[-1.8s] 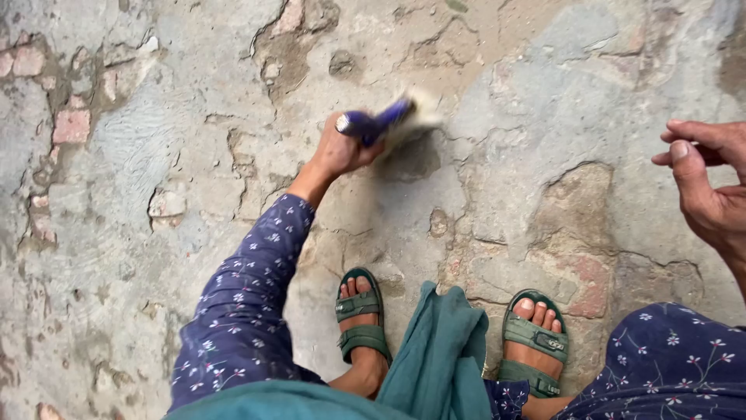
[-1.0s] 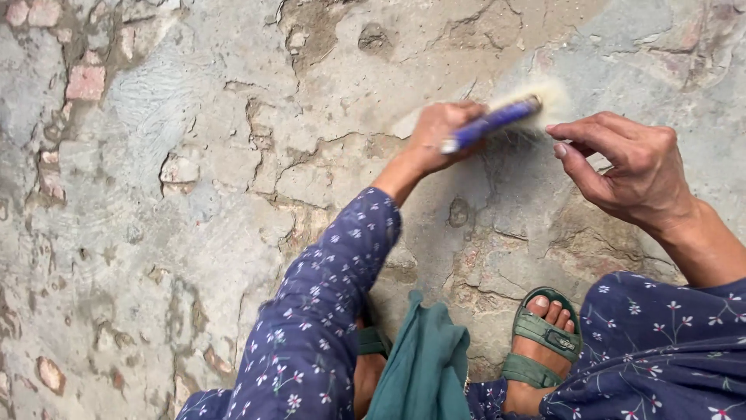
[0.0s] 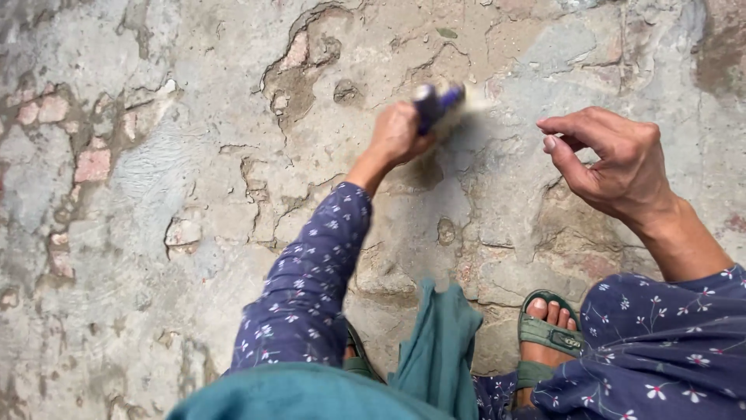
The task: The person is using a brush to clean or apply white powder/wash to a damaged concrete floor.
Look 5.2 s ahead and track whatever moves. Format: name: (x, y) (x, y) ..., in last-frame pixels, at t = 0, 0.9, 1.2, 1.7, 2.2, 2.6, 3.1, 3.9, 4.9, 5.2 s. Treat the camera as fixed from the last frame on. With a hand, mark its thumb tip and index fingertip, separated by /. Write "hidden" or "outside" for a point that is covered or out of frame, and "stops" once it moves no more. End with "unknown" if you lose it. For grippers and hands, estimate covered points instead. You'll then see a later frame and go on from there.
purple-handled brush with white bristles: (443, 104) (446, 117) (409, 112) (405, 127) (423, 106) (416, 71) (402, 95) (371, 225) (431, 147) (457, 230)
left hand: (420, 128)/(404, 113) (422, 139)/(422, 117) (398, 134)/(398, 131) (404, 140)/(399, 139) (422, 121)/(419, 119) (410, 97)/(400, 81) (391, 119)/(392, 114) (352, 236)/(356, 228) (406, 145)/(398, 149) (423, 209)/(403, 210)
right hand: (550, 136)/(544, 129) (585, 205)/(582, 190) (573, 198)/(570, 184) (586, 213)/(585, 198) (555, 205)/(549, 188) (564, 206)/(559, 191) (561, 211)/(557, 197) (459, 192)/(450, 181) (507, 236)/(506, 179) (450, 239)/(460, 221)

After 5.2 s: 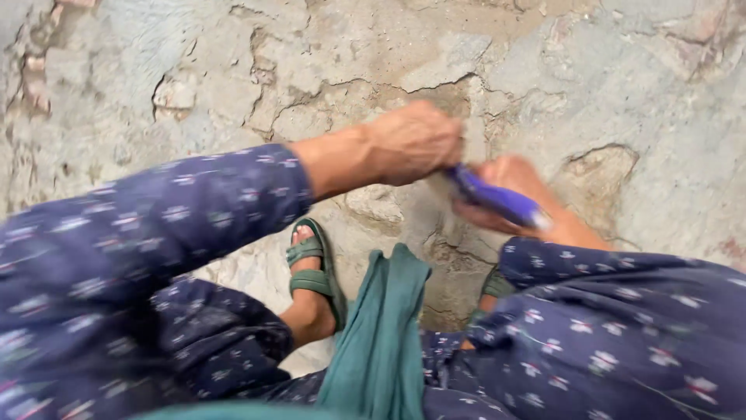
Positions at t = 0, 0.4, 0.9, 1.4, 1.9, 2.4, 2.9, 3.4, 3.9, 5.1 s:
purple-handled brush with white bristles: (472, 189) (498, 130) (453, 123) (453, 163) (506, 106) (463, 140) (378, 165) (322, 197) (334, 160) (391, 212)
left hand: (449, 156)/(427, 150) (306, 171)/(300, 163) (270, 172)/(265, 172) (292, 148)/(286, 145) (271, 135)/(268, 138) (283, 138)/(281, 142) (259, 129)/(254, 123) (238, 121)/(242, 119) (236, 121)/(238, 117) (207, 146)/(206, 151)
right hand: (462, 196)/(478, 180) (478, 147)/(492, 134) (456, 145)/(458, 118) (458, 187)/(476, 165) (513, 143)/(537, 131) (441, 173)/(451, 173) (390, 193)/(400, 177) (325, 226)/(329, 207) (342, 185)/(349, 170) (399, 233)/(398, 212)

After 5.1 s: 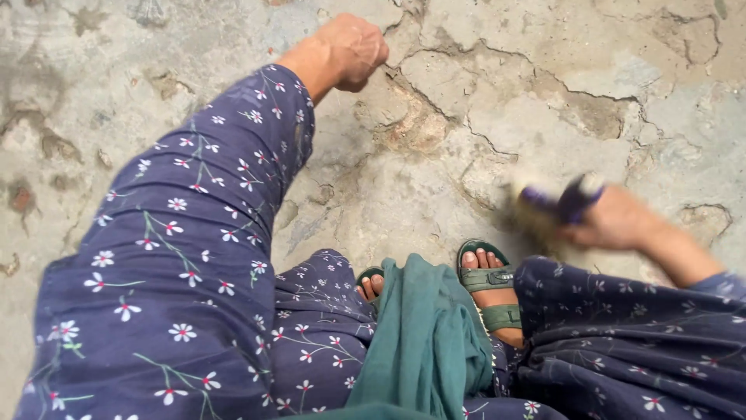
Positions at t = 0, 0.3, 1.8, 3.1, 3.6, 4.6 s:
purple-handled brush with white bristles: (550, 207) (482, 143) (396, 180) (478, 43) (481, 84) (503, 51)
left hand: (355, 57)/(348, 61) (341, 70)/(339, 68) (314, 54)/(318, 53) (320, 167)/(325, 136) (317, 173)/(326, 120) (316, 173)/(331, 117)
right hand: (559, 230)/(558, 209) (485, 170)/(486, 167) (413, 164)/(411, 158) (464, 74)/(466, 65) (498, 105)/(518, 95) (486, 83)/(495, 80)

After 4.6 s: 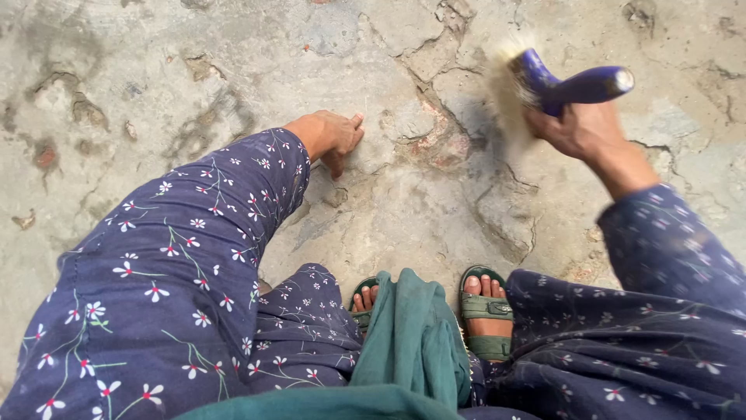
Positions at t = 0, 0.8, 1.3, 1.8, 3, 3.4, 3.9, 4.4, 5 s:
purple-handled brush with white bristles: (545, 89) (478, 108) (475, 69) (475, 73) (416, 134) (520, 13) (467, 26) (530, 48) (606, 62)
left hand: (336, 181)/(359, 126) (337, 178)/(359, 125) (327, 163)/(362, 127) (338, 141)/(363, 129) (329, 159)/(366, 128) (331, 155)/(366, 127) (330, 160)/(366, 129) (392, 96)/(387, 100) (434, 86)/(431, 88)
right hand: (523, 118)/(532, 115) (473, 145)/(484, 142) (474, 109)/(490, 98) (476, 105)/(494, 103) (448, 126)/(453, 118) (517, 42)/(543, 58) (464, 59)/(482, 67) (514, 77)/(525, 81) (606, 97)/(616, 88)

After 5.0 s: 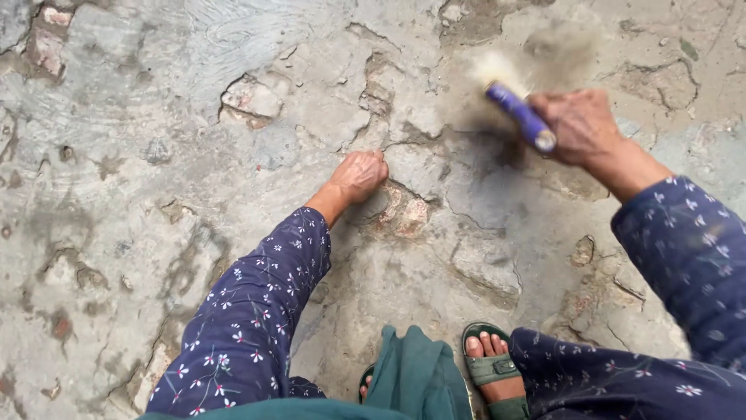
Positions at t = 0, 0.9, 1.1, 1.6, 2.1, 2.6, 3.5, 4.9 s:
purple-handled brush with white bristles: (511, 105) (550, 169) (510, 101) (555, 150) (428, 115) (389, 65) (382, 107) (341, 131)
left hand: (374, 163)/(372, 165) (355, 215)/(337, 170) (360, 222)/(337, 170) (363, 232)/(339, 171) stops
right hand: (524, 134)/(530, 123) (573, 180)/(584, 172) (518, 125)/(521, 106) (568, 173)/(586, 159) (442, 134)/(448, 122) (391, 96)/(402, 94) (399, 116)/(412, 117) (353, 149)/(362, 142)

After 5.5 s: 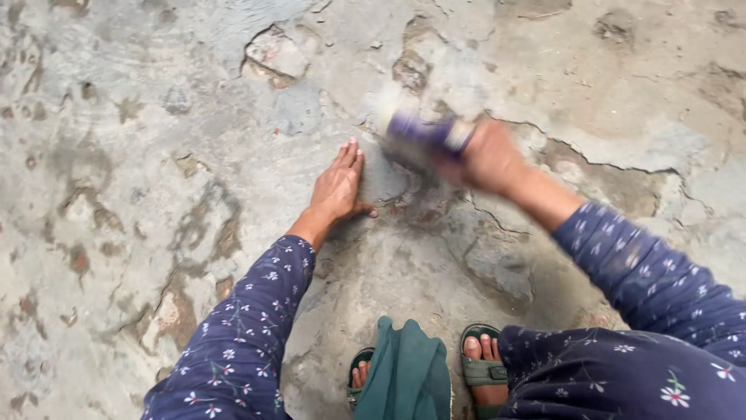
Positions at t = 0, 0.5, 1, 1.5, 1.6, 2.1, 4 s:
purple-handled brush with white bristles: (420, 131) (510, 181) (569, 94) (729, 169) (602, 266) (656, 242) (245, 87)
left hand: (371, 219)/(358, 150) (375, 222)/(362, 151) (413, 169)/(410, 162) (329, 206)/(343, 188) (309, 228)/(321, 201) (270, 292)/(278, 249) (242, 108)/(246, 118)
right hand: (447, 132)/(454, 111) (538, 184)/(540, 167) (610, 114)/(611, 108) (736, 212)/(726, 195) (658, 259)/(637, 250) (703, 266)/(704, 256) (334, 115)/(327, 82)

